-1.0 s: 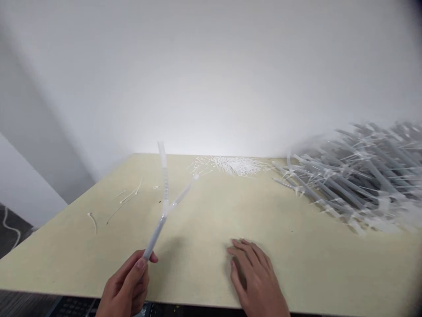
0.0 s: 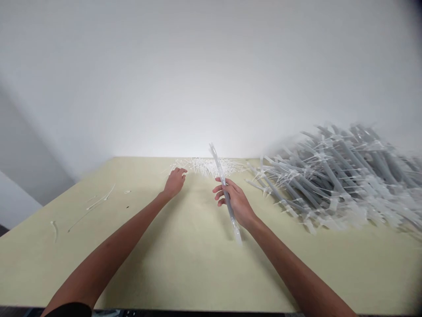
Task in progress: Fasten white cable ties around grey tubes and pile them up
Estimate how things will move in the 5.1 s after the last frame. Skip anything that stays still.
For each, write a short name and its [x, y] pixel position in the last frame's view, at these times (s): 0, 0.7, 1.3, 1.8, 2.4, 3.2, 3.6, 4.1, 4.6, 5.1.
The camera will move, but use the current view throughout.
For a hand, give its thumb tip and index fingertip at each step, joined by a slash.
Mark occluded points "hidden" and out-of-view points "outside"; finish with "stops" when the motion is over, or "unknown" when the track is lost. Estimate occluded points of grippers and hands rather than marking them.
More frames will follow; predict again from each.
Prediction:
grey Y-shaped tube: [227, 195] [235, 199] [234, 208] [233, 214] [238, 214] [237, 214] [236, 216] [237, 215] [238, 214] [234, 214]
white cable tie: hidden [195, 177] [207, 193] [221, 195] [224, 194] [224, 196] [223, 195] [223, 196] [223, 195] [223, 192]
left hand: [184, 175]/[186, 172] [193, 173]/[193, 173] [206, 186]/[206, 188] [219, 193]/[220, 200] [221, 196]/[222, 199] [221, 196]/[221, 201] [221, 195]/[220, 202] [220, 197]/[219, 202] [220, 199]/[217, 205] [223, 193]/[222, 197]
right hand: [224, 186]/[218, 180] [235, 185]/[227, 183] [232, 188]/[226, 192] [231, 189]/[223, 191] [229, 190]/[228, 189] [228, 190]/[228, 190] [224, 196]/[228, 190] [225, 195]/[228, 190] [229, 190]/[228, 189] [231, 189]/[222, 186]

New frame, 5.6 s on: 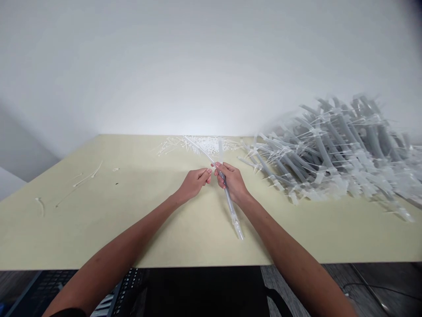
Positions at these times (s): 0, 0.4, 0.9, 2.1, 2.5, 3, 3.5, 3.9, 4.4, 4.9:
white cable tie: hidden hidden hidden hidden [197, 159] [207, 166] [206, 166] [210, 172] stops
left hand: [210, 170]/[207, 183] [212, 169]/[211, 183] [185, 156]/[188, 153] [180, 147]/[180, 146] [196, 154]/[198, 153] [210, 167]/[211, 166] [197, 166]/[198, 170] [208, 170]/[209, 175] [209, 171]/[208, 173] [210, 173]/[213, 172]

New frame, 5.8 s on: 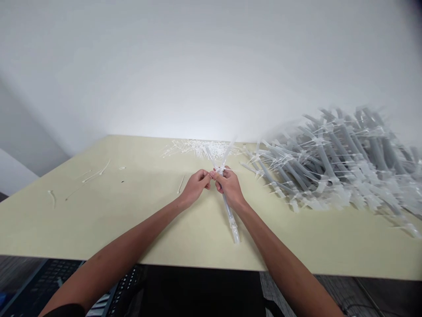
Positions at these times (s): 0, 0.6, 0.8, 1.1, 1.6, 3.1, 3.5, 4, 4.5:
left hand: [212, 174]/[210, 180] [210, 173]/[209, 177] [209, 174]/[206, 177] [208, 177]/[204, 180] [212, 170]/[211, 175] [211, 171]/[211, 179] [211, 170]/[212, 175] [209, 174]/[207, 190] [200, 175]/[192, 180]
right hand: [213, 173]/[214, 174] [214, 173]/[216, 173] [216, 173]/[216, 170] [220, 169]/[218, 167] [220, 168]/[211, 171] [217, 169]/[211, 179] [220, 167]/[212, 178] [216, 170]/[211, 173] [224, 166]/[218, 168]

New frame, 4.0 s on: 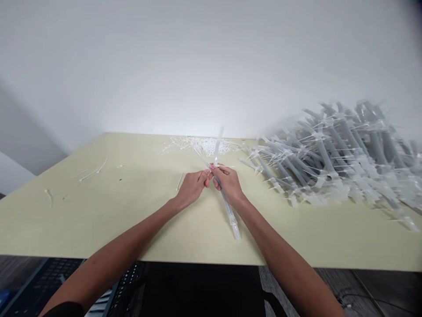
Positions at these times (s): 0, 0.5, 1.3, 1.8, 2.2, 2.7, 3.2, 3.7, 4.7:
grey Y-shaped tube: [222, 188] [226, 182] [230, 179] [227, 179] [227, 179] [226, 180] [220, 181] stops
white cable tie: [179, 182] hidden hidden hidden hidden hidden [207, 171] stops
left hand: [208, 171]/[206, 187] [198, 172]/[191, 177] [198, 185]/[196, 185] [207, 188]/[206, 190] [204, 185]/[202, 186] [201, 184]/[204, 186] [198, 173]/[201, 175] [200, 168]/[202, 172] [202, 170]/[205, 170]
right hand: [215, 166]/[209, 169] [223, 162]/[217, 164] [222, 164]/[224, 158] [225, 162]/[221, 160] [226, 162]/[223, 164] [224, 165]/[219, 165] [216, 168]/[215, 164] [213, 170]/[211, 168] [217, 166]/[210, 168]

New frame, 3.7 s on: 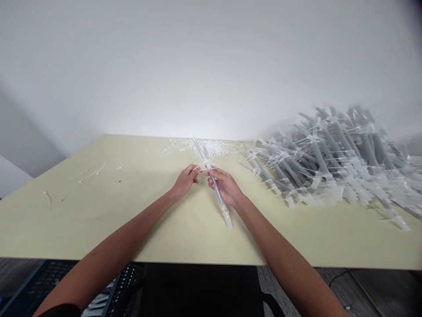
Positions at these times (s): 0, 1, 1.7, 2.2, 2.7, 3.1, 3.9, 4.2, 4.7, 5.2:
left hand: [199, 169]/[201, 173] [201, 171]/[204, 171] [203, 174]/[204, 173] stops

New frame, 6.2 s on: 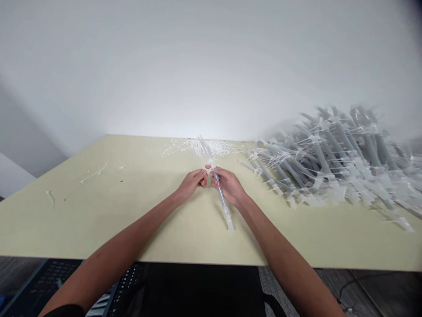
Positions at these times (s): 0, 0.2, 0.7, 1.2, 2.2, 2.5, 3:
grey Y-shaped tube: [218, 184] [220, 184] [220, 185] [219, 184] [211, 190] [211, 190] [225, 178]
white cable tie: [208, 172] [206, 171] [208, 171] [209, 171] [202, 174] [200, 175] hidden
left hand: [206, 171]/[207, 181] [205, 171]/[204, 181] [207, 171]/[207, 183] [207, 171]/[209, 184] [212, 173]/[219, 183] [211, 173]/[219, 184] [206, 171]/[208, 173]
right hand: [217, 169]/[210, 169] [215, 171]/[210, 169] [217, 167]/[210, 167] [218, 166]/[211, 173] [213, 168]/[206, 170] [213, 168]/[206, 169] [232, 160]/[225, 159]

